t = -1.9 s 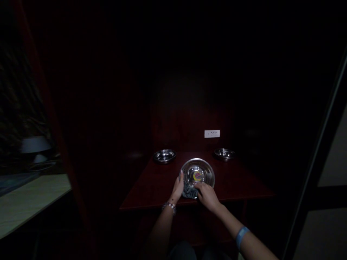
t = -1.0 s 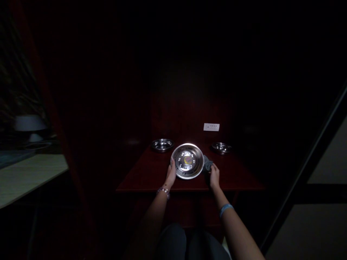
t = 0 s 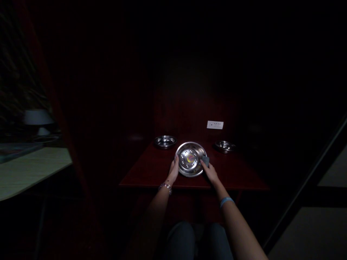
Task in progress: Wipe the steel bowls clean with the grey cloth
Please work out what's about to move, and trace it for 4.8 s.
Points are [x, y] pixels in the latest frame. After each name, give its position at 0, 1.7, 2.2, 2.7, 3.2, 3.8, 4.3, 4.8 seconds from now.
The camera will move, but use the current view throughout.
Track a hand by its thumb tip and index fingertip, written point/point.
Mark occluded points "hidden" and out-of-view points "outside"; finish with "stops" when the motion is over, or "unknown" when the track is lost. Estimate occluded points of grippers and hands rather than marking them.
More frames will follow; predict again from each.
left hand: [177, 155]/[180, 154] [180, 155]/[184, 158] [183, 158]/[186, 158] stops

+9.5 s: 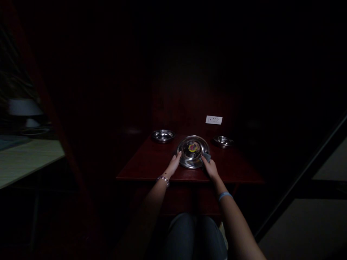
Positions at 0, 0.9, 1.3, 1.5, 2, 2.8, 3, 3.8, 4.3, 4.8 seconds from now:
steel bowl with colourful sticker: [193, 152] [192, 150] [191, 149] [193, 150] [193, 149] [194, 150] [192, 150] [192, 148] [187, 146] [182, 142]
left hand: [182, 151]/[183, 150] [180, 150]/[182, 149] [180, 150]/[181, 149] [183, 152]/[184, 150] [181, 153]/[183, 152] [183, 154]/[184, 153] [182, 153]/[183, 153] [183, 153]/[185, 153] [178, 150]/[180, 147] [175, 150]/[179, 147]
right hand: [202, 156]/[200, 160] [199, 157]/[198, 161] [199, 157]/[198, 161] [202, 156]/[200, 160] [201, 156]/[200, 157] [203, 156]/[202, 157] [202, 156]/[201, 157] [201, 156]/[200, 160] [196, 159]/[197, 162] [204, 154]/[209, 148]

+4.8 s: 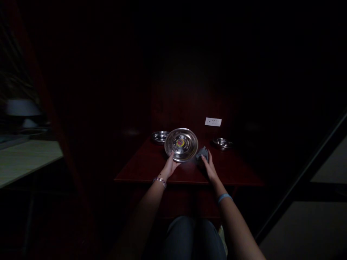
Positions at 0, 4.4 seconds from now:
grey cloth: [202, 154] [193, 164]
right hand: [203, 156]/[209, 150] [225, 159]/[219, 163]

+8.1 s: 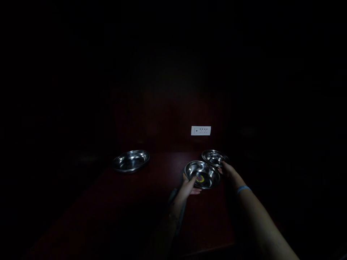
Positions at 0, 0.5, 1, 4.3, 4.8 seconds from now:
steel bowl with colourful sticker: hidden hidden [203, 180] [205, 176] [214, 164]
small steel bowl: [214, 157] [220, 154] [209, 165] [206, 171] [213, 161]
right hand: [220, 162]/[219, 163] [226, 160]/[225, 160] [219, 168]/[219, 171] [220, 169]/[215, 176] [224, 165]/[219, 165]

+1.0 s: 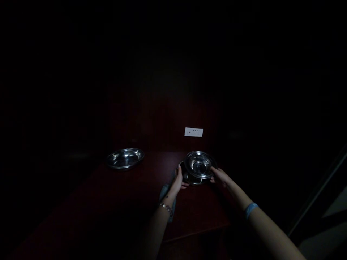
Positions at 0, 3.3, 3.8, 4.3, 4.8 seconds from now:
steel bowl with colourful sticker: [194, 178] [196, 175] [204, 164] [205, 160] [205, 160]
small steel bowl: [200, 165] [197, 170] [204, 161] [205, 157] [205, 157]
left hand: [178, 166]/[180, 169] [184, 168]/[185, 169] [186, 170]/[184, 168] unknown
right hand: [209, 167]/[208, 170] [210, 169]/[205, 175] [214, 165]/[209, 165] [194, 174]/[195, 170] [181, 183]/[185, 176]

